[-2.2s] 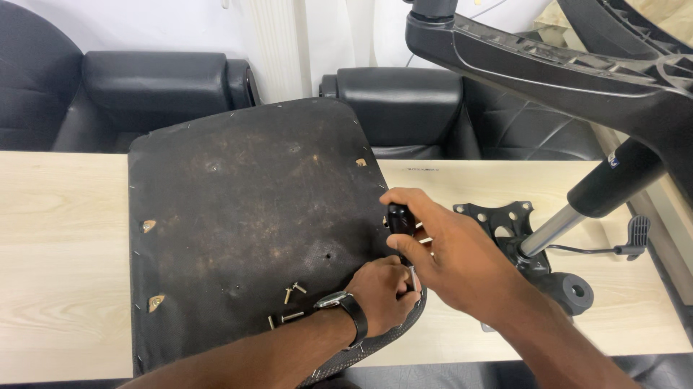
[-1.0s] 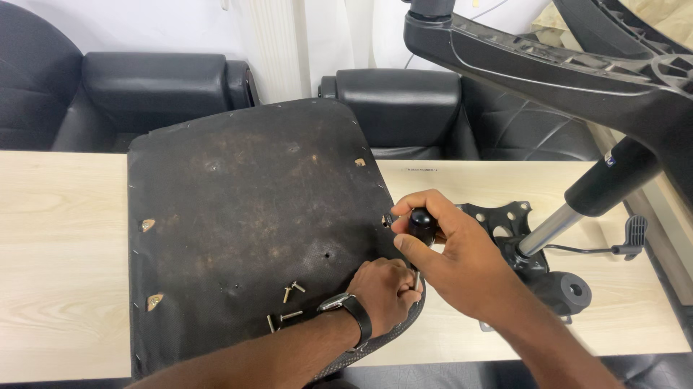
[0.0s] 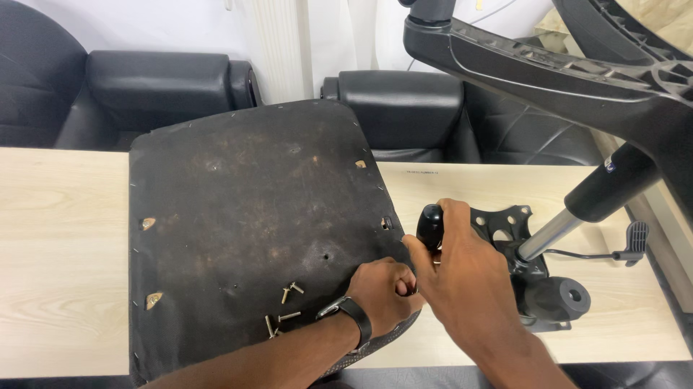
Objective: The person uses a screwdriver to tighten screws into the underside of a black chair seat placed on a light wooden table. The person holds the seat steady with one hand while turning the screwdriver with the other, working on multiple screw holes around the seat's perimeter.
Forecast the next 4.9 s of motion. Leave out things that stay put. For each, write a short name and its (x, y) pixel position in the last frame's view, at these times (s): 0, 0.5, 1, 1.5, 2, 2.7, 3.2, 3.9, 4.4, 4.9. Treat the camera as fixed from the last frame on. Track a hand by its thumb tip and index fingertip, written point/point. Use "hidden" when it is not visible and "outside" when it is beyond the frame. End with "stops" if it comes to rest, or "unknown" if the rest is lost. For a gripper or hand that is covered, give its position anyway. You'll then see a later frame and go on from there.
black-handled screwdriver: (429, 239) (435, 234) (420, 248) (410, 245) (430, 240) (443, 235) (429, 240) (435, 240) (436, 230) (444, 239)
left hand: (422, 301)/(408, 301) (422, 296)/(415, 294) (418, 297)/(406, 310) (411, 309)/(409, 297) (410, 315)/(412, 297) (415, 312)/(415, 295) (419, 301)/(411, 301) (420, 304)/(413, 297) (418, 305)/(414, 297) (423, 299)/(412, 302)
right hand: (407, 244)/(441, 206) (420, 231)/(453, 214) (412, 260)/(398, 231) (397, 257)/(410, 221) (410, 243)/(441, 213) (423, 226)/(467, 187) (417, 231)/(411, 202) (425, 242)/(435, 216) (419, 228)/(456, 223) (419, 224)/(439, 201)

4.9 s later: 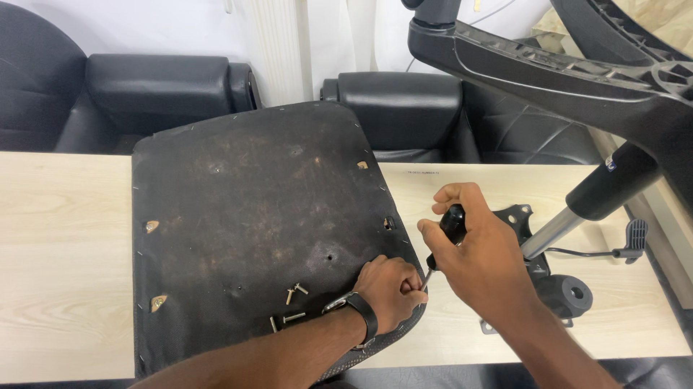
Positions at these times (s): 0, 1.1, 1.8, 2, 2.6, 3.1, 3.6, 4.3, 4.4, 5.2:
black-handled screwdriver: (446, 238) (463, 235) (449, 235) (437, 240) (437, 239) (450, 234) (442, 241) (418, 247) (420, 244) (450, 231)
right hand: (421, 223)/(441, 201) (447, 226)/(487, 217) (429, 227)/(443, 192) (426, 240)/(412, 202) (418, 245)/(441, 215) (431, 226)/(466, 224) (429, 242)/(434, 216) (409, 256)/(392, 206) (415, 255)/(403, 213) (437, 229)/(467, 199)

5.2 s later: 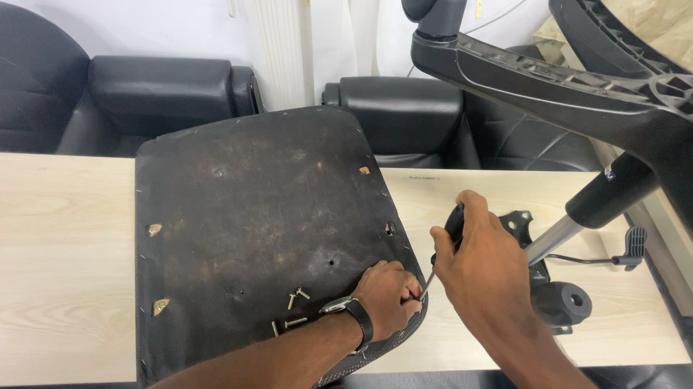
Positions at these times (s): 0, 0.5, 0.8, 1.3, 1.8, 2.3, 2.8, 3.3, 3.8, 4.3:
black-handled screwdriver: (449, 237) (464, 239) (452, 244) (442, 245) (443, 238) (448, 241) (434, 253) (431, 249) (446, 234) (456, 242)
right hand: (436, 235)/(466, 205) (445, 233)/(484, 217) (436, 235)/(459, 216) (446, 246)/(445, 223) (435, 241)/(457, 212) (435, 241)/(465, 231) (428, 261)/(420, 243) (421, 256)/(440, 237) (431, 233)/(461, 232) (442, 233)/(449, 211)

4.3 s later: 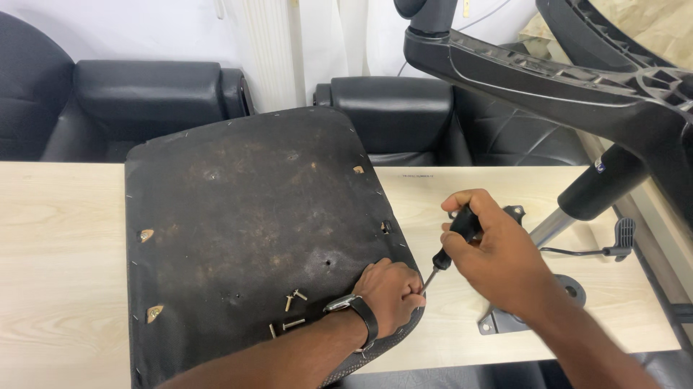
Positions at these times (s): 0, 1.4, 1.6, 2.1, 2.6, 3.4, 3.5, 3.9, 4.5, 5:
black-handled screwdriver: (454, 240) (467, 240) (466, 242) (434, 251) (432, 236) (452, 237) (454, 240) (438, 245) (442, 228) (476, 249)
right hand: (440, 231)/(446, 209) (457, 230)/(491, 235) (456, 237)/(491, 243) (437, 257)/(426, 232) (421, 236)/(441, 217) (442, 224)/(475, 229) (436, 221)/(448, 197) (440, 251)/(441, 230) (431, 229)/(460, 230) (475, 230)/(508, 233)

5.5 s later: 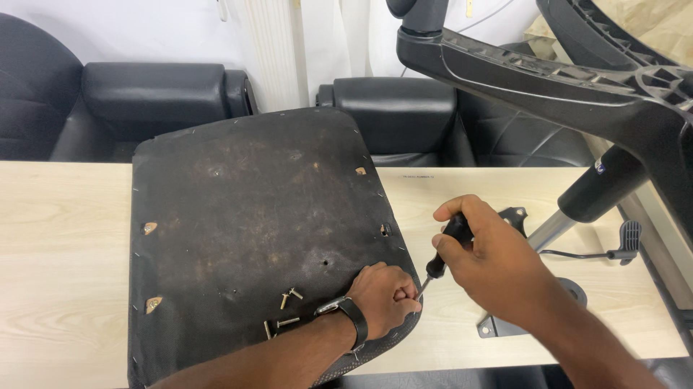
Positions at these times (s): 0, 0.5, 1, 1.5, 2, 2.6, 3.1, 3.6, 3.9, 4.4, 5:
black-handled screwdriver: (447, 245) (430, 251) (416, 237) (450, 233) (453, 243) (431, 245) (451, 237) (443, 240) (421, 242) (402, 262) (414, 242)
right hand: (432, 237)/(439, 222) (424, 258)/(419, 229) (402, 246)/(417, 216) (436, 230)/(461, 227) (441, 227)/(455, 212) (424, 250)/(435, 227) (443, 232)/(470, 229) (435, 228)/(465, 236) (398, 240)/(411, 227) (382, 262)/(377, 230) (396, 239)/(405, 209)

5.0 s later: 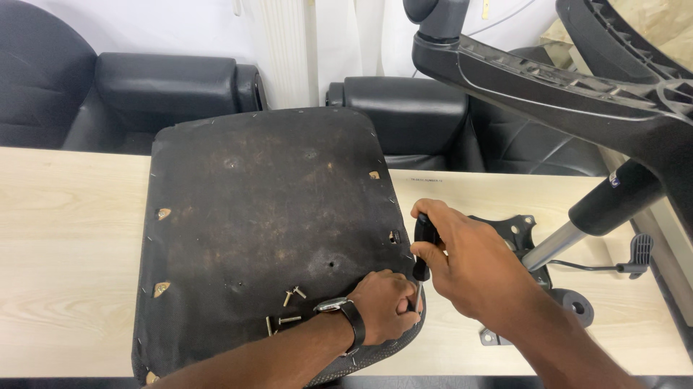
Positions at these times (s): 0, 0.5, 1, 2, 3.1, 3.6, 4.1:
black-handled screwdriver: (423, 249) (464, 247) (476, 268) (440, 262) (453, 278) (459, 277) (465, 304)
left hand: (413, 317)/(412, 316) (416, 321)/(413, 315) (424, 320)/(416, 317) (408, 347)/(413, 302) (423, 319)/(420, 315) (438, 316)/(423, 313) (432, 316)/(429, 317)
right hand: (405, 244)/(416, 214) (458, 234)/(483, 227) (464, 255)/(497, 265) (417, 267)/(450, 246) (448, 285)/(444, 257) (443, 273)/(474, 272) (451, 319)/(433, 271)

